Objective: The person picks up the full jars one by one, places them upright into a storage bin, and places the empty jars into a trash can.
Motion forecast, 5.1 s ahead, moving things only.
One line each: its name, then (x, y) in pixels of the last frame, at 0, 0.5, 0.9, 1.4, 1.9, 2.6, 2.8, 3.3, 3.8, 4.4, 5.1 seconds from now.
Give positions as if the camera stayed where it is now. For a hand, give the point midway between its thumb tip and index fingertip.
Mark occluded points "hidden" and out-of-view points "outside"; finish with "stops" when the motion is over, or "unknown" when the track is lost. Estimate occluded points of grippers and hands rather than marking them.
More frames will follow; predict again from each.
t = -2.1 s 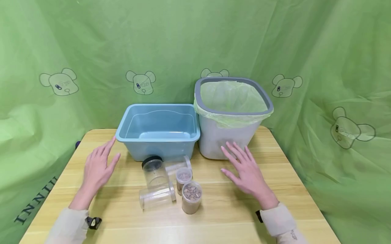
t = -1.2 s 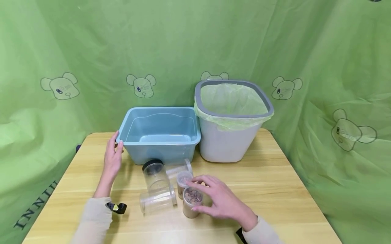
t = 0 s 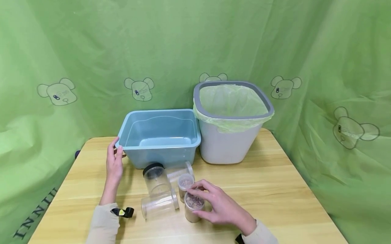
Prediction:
larger clear jar of brown food: (194, 207) (196, 203) (200, 197) (203, 184) (204, 168) (188, 146) (182, 139) (171, 125) (165, 117) (165, 113) (161, 117)
right hand: (200, 200) (203, 194) (206, 186) (210, 174) (211, 158) (193, 132) (187, 125) (175, 112) (170, 103) (171, 101) (169, 106)

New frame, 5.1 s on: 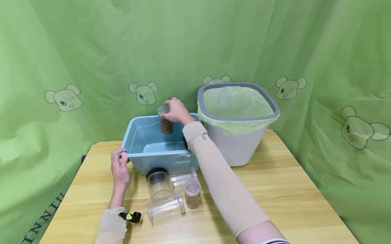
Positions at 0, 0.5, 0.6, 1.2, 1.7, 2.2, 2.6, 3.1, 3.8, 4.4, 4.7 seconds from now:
larger clear jar of brown food: (166, 120) (166, 125) (167, 126) (168, 133) (170, 138) (171, 140) stops
right hand: (173, 109) (174, 115) (175, 117) (176, 124) (176, 129) (178, 132) (178, 134) (177, 132) (165, 116) (170, 134) (181, 150)

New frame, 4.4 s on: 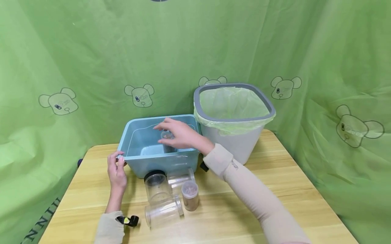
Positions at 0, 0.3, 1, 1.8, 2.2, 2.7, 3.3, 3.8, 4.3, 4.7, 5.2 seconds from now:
smaller clear jar of brown food: (191, 196) (191, 196) (191, 196) (190, 196) (191, 195) (190, 183) (183, 149) (175, 134) (174, 136) (176, 139) (178, 142)
right hand: (167, 136) (178, 152) (196, 177) (197, 190) (197, 189) (196, 175) (191, 141) (183, 128) (182, 130) (184, 132) (186, 136)

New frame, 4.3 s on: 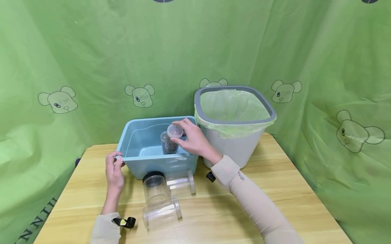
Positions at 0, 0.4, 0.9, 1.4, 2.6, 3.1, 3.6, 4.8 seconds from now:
smaller clear jar of brown food: (174, 138) (176, 140) (178, 143) (177, 145) (176, 148) stops
right hand: (182, 131) (184, 133) (186, 137) (184, 141) (184, 146) stops

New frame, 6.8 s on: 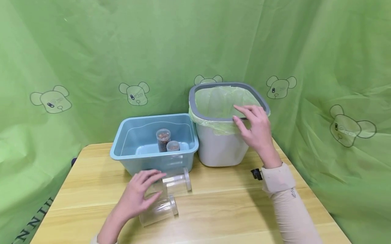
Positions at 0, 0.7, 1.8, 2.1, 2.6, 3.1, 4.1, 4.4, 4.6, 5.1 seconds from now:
empty clear jar with clear lid: (158, 211) (159, 210) (164, 208) (164, 200) (162, 184) (154, 165) (152, 147) (158, 140) (163, 134) (174, 126)
gray trash can with green liner: (227, 127) (227, 127) (227, 127) (227, 127) (229, 130) (230, 134) stops
left hand: (173, 182) (180, 209) (184, 204) (182, 196) (176, 178) (166, 159) (161, 140) (167, 132) (172, 127) (183, 118)
right hand: (243, 112) (243, 115) (244, 119) (244, 119) (246, 121) (248, 125) (273, 107) (275, 108) stops

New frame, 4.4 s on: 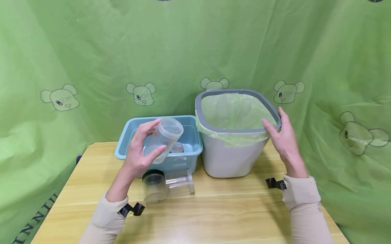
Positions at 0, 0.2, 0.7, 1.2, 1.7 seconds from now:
empty clear jar with clear lid: (163, 140) (168, 135) (179, 127) (196, 116) (214, 100)
left hand: (172, 133) (177, 128) (188, 119) (205, 106) (221, 91)

